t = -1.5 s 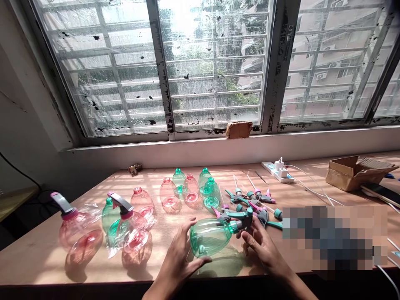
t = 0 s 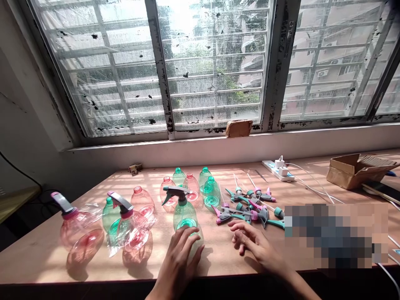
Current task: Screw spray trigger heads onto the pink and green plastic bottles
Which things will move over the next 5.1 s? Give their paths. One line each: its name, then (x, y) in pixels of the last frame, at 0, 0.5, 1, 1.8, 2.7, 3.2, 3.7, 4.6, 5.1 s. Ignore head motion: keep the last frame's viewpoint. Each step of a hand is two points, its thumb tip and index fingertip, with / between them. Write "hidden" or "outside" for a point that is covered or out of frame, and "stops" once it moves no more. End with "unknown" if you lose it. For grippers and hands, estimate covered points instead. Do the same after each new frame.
green plastic bottle: (186, 220) (178, 215) (169, 210) stops
teal and gray spray trigger head: (178, 194) (171, 192) (159, 187) (164, 188) stops
green plastic bottle: (211, 193) (211, 193) (211, 193) (208, 193) (206, 233) (208, 232) (201, 227) stops
teal and gray spray trigger head: (242, 214) (242, 214) (242, 214) (242, 214) (242, 214) (238, 226) (231, 227) (269, 217) (276, 216)
left hand: (197, 247)/(200, 242) (201, 247)/(201, 231) (199, 244)/(198, 232) (200, 245)/(192, 217) (203, 254)/(194, 220) (201, 252)/(191, 218) (195, 243)/(184, 213) (196, 240)/(187, 214) (195, 241)/(187, 214)
right hand: (236, 231)/(230, 234) (234, 233)/(229, 236) (228, 242)/(224, 241) (206, 204)/(211, 184) (241, 231)/(235, 223) (238, 235)/(235, 217) (238, 232)/(231, 218) (259, 220)/(257, 218) (270, 216)/(265, 219)

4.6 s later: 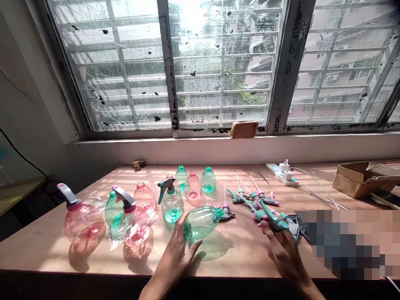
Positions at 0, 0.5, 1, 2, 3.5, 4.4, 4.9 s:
green plastic bottle: (201, 223) (201, 224) (212, 234) (210, 237) (214, 239) stops
teal and gray spray trigger head: (273, 220) (282, 220) (256, 230) (251, 240) (255, 230) (254, 234) (255, 230)
left hand: (196, 239)/(189, 212) (196, 240)/(188, 213) (201, 254)/(199, 219) (200, 256)/(194, 217) (202, 261)/(196, 220) (197, 261)/(197, 217) (199, 257)/(195, 219)
right hand: (262, 222)/(260, 221) (274, 220)/(268, 222) (249, 237)/(248, 236) (245, 245)/(237, 238) (247, 240)/(248, 236) (246, 243)/(240, 235) (248, 237)/(240, 222)

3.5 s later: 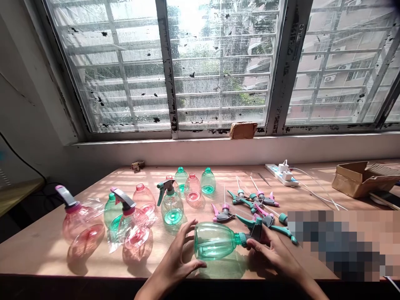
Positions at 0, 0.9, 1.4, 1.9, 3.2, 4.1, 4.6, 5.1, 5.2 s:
green plastic bottle: (214, 241) (213, 240) (213, 240) (213, 239) (217, 240) (216, 240) (217, 232) (218, 245) (220, 247)
teal and gray spray trigger head: (255, 231) (254, 235) (255, 231) (255, 236) (258, 229) (257, 235) (262, 246) (257, 228) (259, 229)
left hand: (202, 263)/(195, 222) (197, 263)/(196, 219) (199, 258)/(195, 220) (201, 255)/(196, 222) (201, 255)/(198, 244) (200, 259)/(198, 223) (209, 243)/(196, 212) (203, 242)/(204, 230) (207, 250)/(207, 227)
right hand: (247, 241)/(248, 237) (246, 244)/(241, 236) (248, 238)/(240, 223) (249, 245)/(241, 230) (248, 237)/(250, 238) (249, 242)/(245, 237) (251, 246)/(246, 235) (247, 238)/(244, 233) (248, 236)/(245, 232)

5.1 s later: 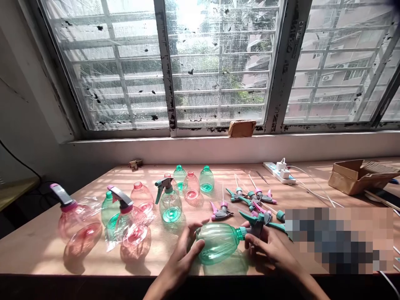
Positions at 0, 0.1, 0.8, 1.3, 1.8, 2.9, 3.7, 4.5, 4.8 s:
green plastic bottle: (217, 242) (219, 245) (222, 234) (221, 237) (222, 232) (221, 239) (218, 242) (221, 237) (208, 228)
teal and gray spray trigger head: (256, 226) (258, 227) (264, 232) (262, 230) (264, 237) (263, 231) (257, 233) (257, 223) (227, 198)
left hand: (202, 240)/(203, 228) (206, 248)/(206, 225) (209, 243)/(207, 221) (210, 255)/(205, 220) (202, 234)/(205, 218) (203, 242)/(208, 221) (206, 246)/(206, 223) (214, 263)/(206, 227) (208, 250)/(194, 222)
right hand: (246, 236)/(243, 230) (247, 234)/(244, 230) (249, 243)/(246, 235) (247, 239)/(245, 233) (248, 244)/(244, 238) (250, 242)/(246, 234) (249, 235)/(244, 230) (249, 227)/(243, 223) (248, 226)/(243, 226)

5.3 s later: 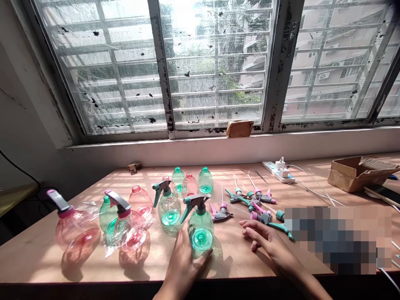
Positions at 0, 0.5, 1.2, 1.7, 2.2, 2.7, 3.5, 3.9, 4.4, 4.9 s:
green plastic bottle: (201, 230) (201, 231) (177, 224) (163, 229) stops
teal and gray spray trigger head: (196, 203) (196, 204) (168, 197) (152, 201) stops
green plastic bottle: (206, 181) (206, 181) (206, 181) (206, 181) (205, 184) (216, 238) (213, 236) (211, 231) (203, 221) (199, 220)
teal and gray spray trigger head: (284, 225) (284, 225) (284, 225) (284, 225) (284, 225) (284, 225) (269, 224) (265, 225) (288, 220) (281, 230)
left hand: (206, 246)/(191, 214) (212, 276)/(218, 268) (222, 259)/(214, 234) (210, 255)/(202, 233) (212, 255)/(204, 234) (212, 257)/(197, 222) (210, 254)/(198, 220) (210, 244)/(197, 214) (199, 229)/(189, 208) (190, 220)/(189, 209)
right hand: (246, 228)/(241, 229) (246, 228)/(242, 229) (246, 228)/(241, 231) (224, 212)/(222, 211) (203, 175)/(205, 173) (234, 237)/(235, 237) (263, 222)/(268, 213) (262, 226)/(264, 217) (287, 220)/(280, 215) (290, 217)/(273, 227)

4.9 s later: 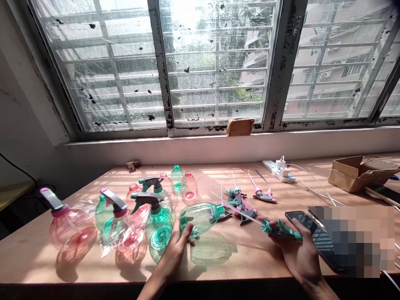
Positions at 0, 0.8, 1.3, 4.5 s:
green plastic bottle: (198, 220) (208, 230) (210, 233) (227, 240)
teal and gray spray trigger head: (283, 232) (251, 240) (250, 235) (254, 216)
left hand: (189, 220)/(188, 208) (196, 230)/(197, 213) (198, 235)/(195, 214) (218, 264)/(216, 225)
right hand: (291, 218)/(273, 228) (250, 254)/(237, 234) (241, 248)/(235, 233) (249, 222)/(238, 212)

